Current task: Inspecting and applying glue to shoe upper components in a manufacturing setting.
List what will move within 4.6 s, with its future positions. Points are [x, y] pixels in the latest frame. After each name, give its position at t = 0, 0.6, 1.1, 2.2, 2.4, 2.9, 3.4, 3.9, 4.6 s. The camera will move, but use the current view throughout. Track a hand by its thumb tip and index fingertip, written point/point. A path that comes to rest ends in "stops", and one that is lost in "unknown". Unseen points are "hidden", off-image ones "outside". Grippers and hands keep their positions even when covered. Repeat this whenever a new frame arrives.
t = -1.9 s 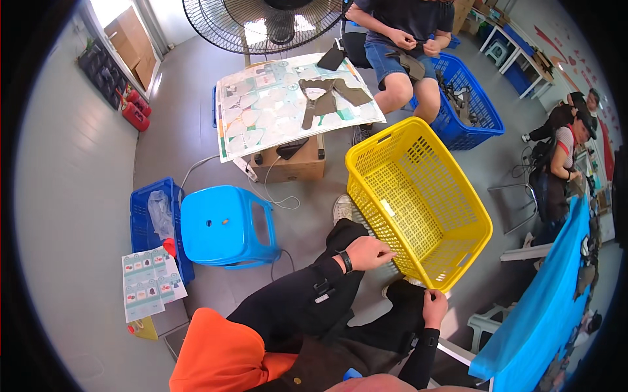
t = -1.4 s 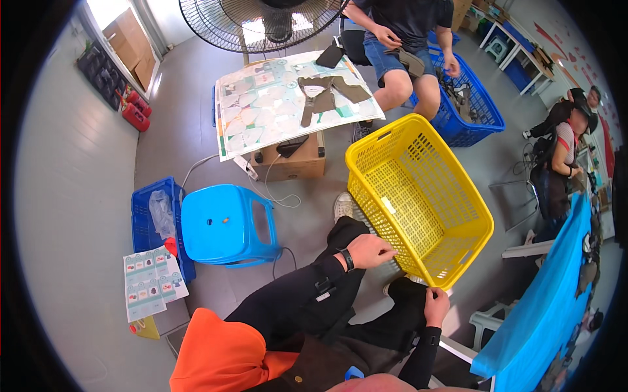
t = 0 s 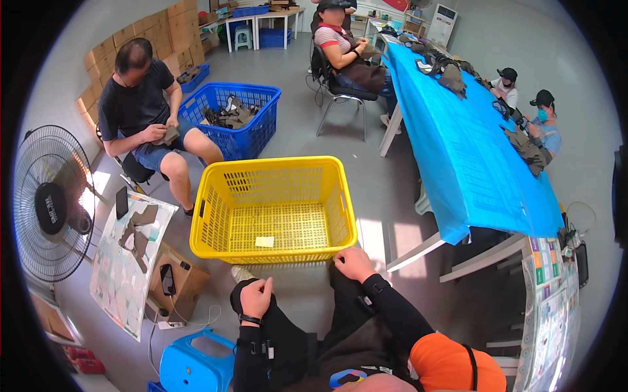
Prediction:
left hand: [271, 279]/[267, 291] [154, 269]/[157, 264] [270, 312]/[242, 275] [245, 272]/[253, 278] [316, 281]/[317, 273] [351, 291]/[337, 285] [224, 275]/[214, 263] [196, 284]/[212, 265] [208, 248]/[206, 234]
right hand: [338, 260]/[339, 259] [340, 256]/[344, 254] [341, 258]/[344, 259] [329, 244]/[331, 243] [327, 220]/[325, 220] [314, 228]/[315, 227] [321, 261]/[321, 254] [359, 230]/[318, 218] [281, 327]/[274, 291]

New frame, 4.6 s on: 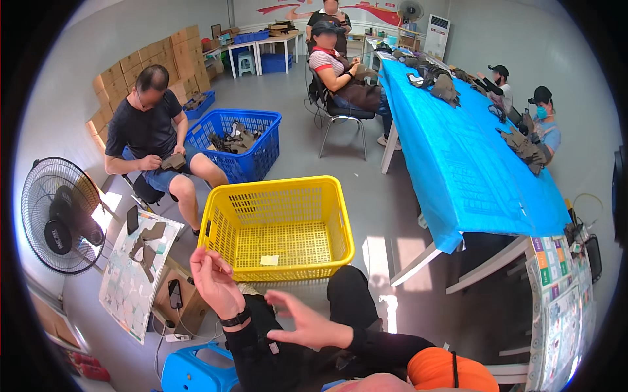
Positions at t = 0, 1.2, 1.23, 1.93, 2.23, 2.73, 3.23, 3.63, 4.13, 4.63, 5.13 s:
left hand: [208, 259]/[207, 247] [254, 293]/[227, 266] [254, 290]/[227, 264] [180, 284]/[173, 275] [185, 298]/[185, 283] [192, 302]/[198, 289] [203, 290]/[214, 276] [229, 278]/[229, 273] [258, 288]/[257, 287] stops
right hand: [273, 333]/[268, 299] [328, 283]/[331, 280] [329, 282]/[332, 279] [338, 280]/[339, 277] [337, 278]/[339, 275] [337, 271]/[338, 264] [335, 263]/[338, 258] [346, 249]/[353, 236] [328, 279]/[330, 277] [327, 280]/[329, 277] [342, 289]/[342, 285]

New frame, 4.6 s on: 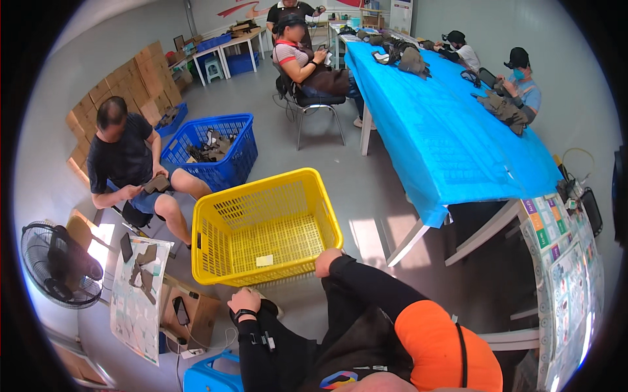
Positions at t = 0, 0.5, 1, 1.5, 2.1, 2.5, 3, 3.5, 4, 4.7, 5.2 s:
right hand: [322, 271]/[324, 268] [338, 278]/[337, 274] [332, 275]/[338, 272] [330, 271]/[333, 270] [331, 270]/[334, 269] [329, 271]/[333, 270] [328, 270]/[332, 270] [328, 270]/[333, 270] [328, 270]/[332, 270] [327, 269]/[327, 263] [327, 262]/[329, 263]

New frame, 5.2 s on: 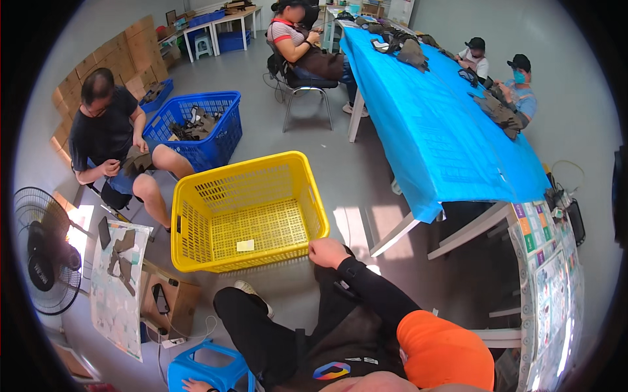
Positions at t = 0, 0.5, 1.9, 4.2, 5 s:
left hand: [188, 382]/[182, 386] [188, 378]/[186, 382] [249, 267]/[251, 264] stops

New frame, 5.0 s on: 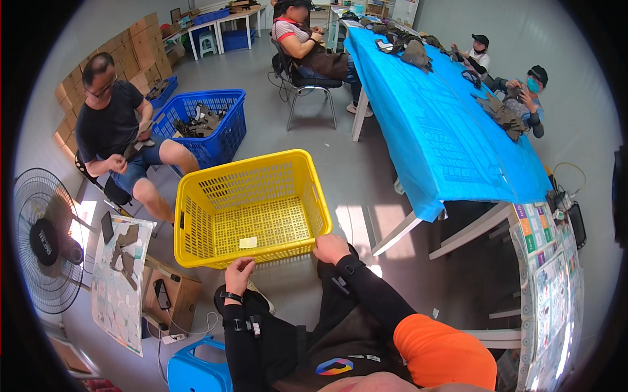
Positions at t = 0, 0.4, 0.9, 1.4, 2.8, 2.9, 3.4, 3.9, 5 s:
brown and white shoe upper piece: hidden hidden hidden hidden [533, 164] [533, 164] [533, 164] [533, 164] [570, 277]
left hand: [253, 263]/[252, 260] [250, 260]/[251, 259] [241, 261]/[242, 267] [246, 262]/[246, 262] [240, 291]/[244, 290] [244, 300]/[247, 300] [260, 288]/[259, 287] [487, 209]/[491, 178] [552, 271]/[547, 266]
right hand: [317, 248]/[322, 248] [317, 247]/[321, 248] [312, 248]/[314, 248] [313, 249]/[316, 249] [332, 280]/[331, 263] [338, 290]/[335, 273] [358, 305]/[356, 292] [501, 326]/[498, 328] outside

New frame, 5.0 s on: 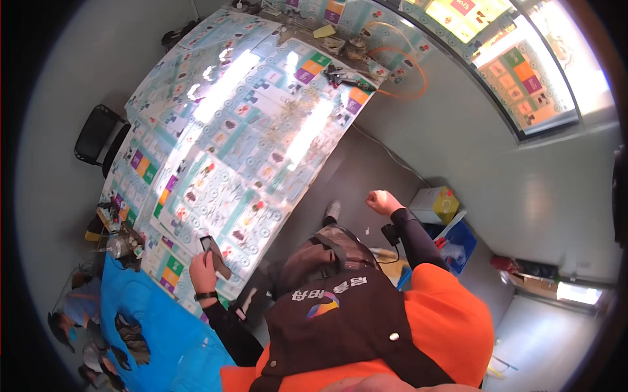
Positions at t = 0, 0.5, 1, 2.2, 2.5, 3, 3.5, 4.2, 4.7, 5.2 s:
brown and white shoe upper piece: [214, 255] [265, 93] [314, 86] [317, 91] [314, 98] [314, 99] [313, 104] [313, 104] [315, 101] [314, 73]
glue spray gun with hoses: [344, 78] [344, 78] [336, 67] [347, 91] [347, 91] [347, 90] [347, 83] [346, 83] [347, 85] [345, 66]
left hand: [210, 252]/[207, 253] [278, 120]/[271, 124] [326, 112]/[325, 120] [327, 115]/[326, 120] [325, 121]/[324, 124] [324, 124]/[325, 125] [325, 133]/[323, 128] [329, 136]/[324, 128] [327, 129]/[326, 126] [319, 108]/[318, 113]
right hand: [369, 201]/[369, 200] [382, 131]/[381, 130] [347, 91]/[342, 77] [355, 109]/[348, 109] [355, 109]/[349, 109] [356, 108]/[351, 109] [356, 103]/[348, 104] [355, 103]/[349, 105] [357, 105]/[350, 106] [353, 88]/[344, 76]

